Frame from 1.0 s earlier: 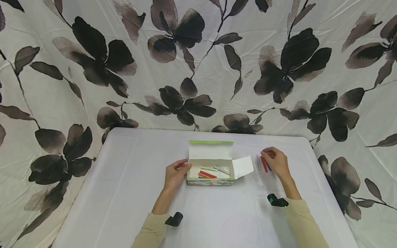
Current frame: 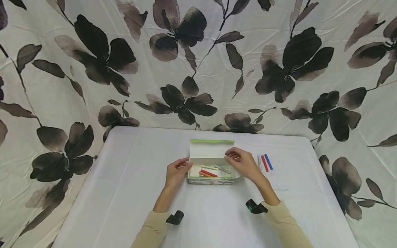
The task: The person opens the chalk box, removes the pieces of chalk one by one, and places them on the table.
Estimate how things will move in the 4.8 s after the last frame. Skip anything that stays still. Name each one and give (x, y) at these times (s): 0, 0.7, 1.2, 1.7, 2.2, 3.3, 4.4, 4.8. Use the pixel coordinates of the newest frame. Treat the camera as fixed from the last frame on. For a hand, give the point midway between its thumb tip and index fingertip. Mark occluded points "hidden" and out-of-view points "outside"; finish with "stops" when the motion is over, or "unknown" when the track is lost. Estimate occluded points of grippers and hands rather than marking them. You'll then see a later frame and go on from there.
red chalk stick: (209, 173) (209, 173) (209, 173) (208, 174) (211, 167) (243, 146) (271, 154) (273, 161)
right hand: (219, 156) (206, 170) (205, 171) (206, 174) (207, 168) (240, 148) (266, 155) (268, 162)

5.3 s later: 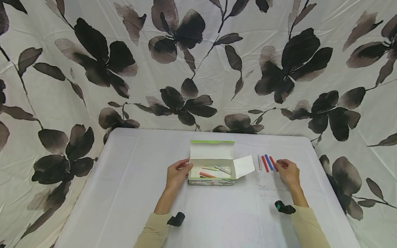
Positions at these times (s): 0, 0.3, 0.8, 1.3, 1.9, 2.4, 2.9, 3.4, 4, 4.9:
orange chalk stick: (207, 175) (207, 175) (207, 175) (207, 175) (207, 175) (207, 175) (207, 175) (207, 176) (209, 173) (236, 153)
right hand: (270, 162) (266, 155) (249, 149) (230, 150) (213, 161) (207, 168) (205, 171) (206, 176) (206, 174) (231, 156)

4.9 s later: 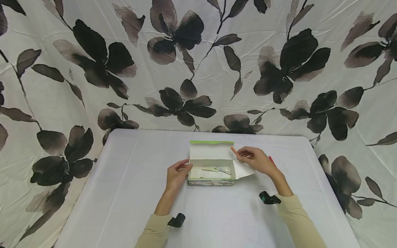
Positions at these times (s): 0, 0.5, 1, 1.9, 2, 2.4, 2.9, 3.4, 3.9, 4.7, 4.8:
orange chalk stick: (236, 153) (258, 147) (272, 151) (279, 161) stops
right hand: (231, 156) (251, 149) (265, 152) (273, 162) (274, 163) (274, 160) (265, 151) (249, 146) (228, 154) (209, 173) (208, 174)

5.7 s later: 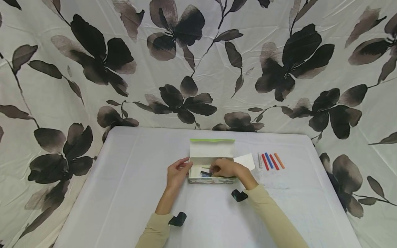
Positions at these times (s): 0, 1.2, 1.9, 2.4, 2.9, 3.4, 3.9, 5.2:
black chalk stick: (207, 173) (234, 153) (262, 157) (269, 171) (268, 178) stops
right hand: (206, 174) (229, 157) (255, 162) (261, 173) (260, 181) (261, 176) (257, 160) (211, 162)

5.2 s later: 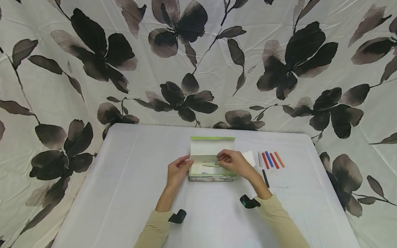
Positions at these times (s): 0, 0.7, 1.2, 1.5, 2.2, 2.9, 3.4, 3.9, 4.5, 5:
light blue chalk stick: (205, 174) (205, 174) (207, 174) (210, 167) (229, 152) (258, 152) (270, 164) (272, 176) stops
right hand: (211, 160) (205, 173) (206, 173) (206, 168) (223, 156) (251, 154) (262, 165) (264, 176) (265, 176) (262, 161)

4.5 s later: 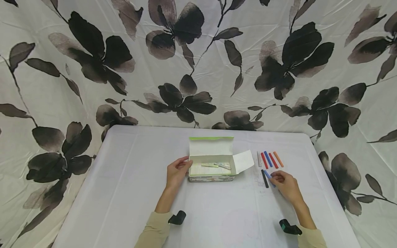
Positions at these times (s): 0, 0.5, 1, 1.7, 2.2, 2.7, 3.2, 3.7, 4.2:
right hand: (264, 176) (260, 162) (249, 148) (227, 146) (212, 157) (205, 165) (206, 166) (205, 168) (210, 165)

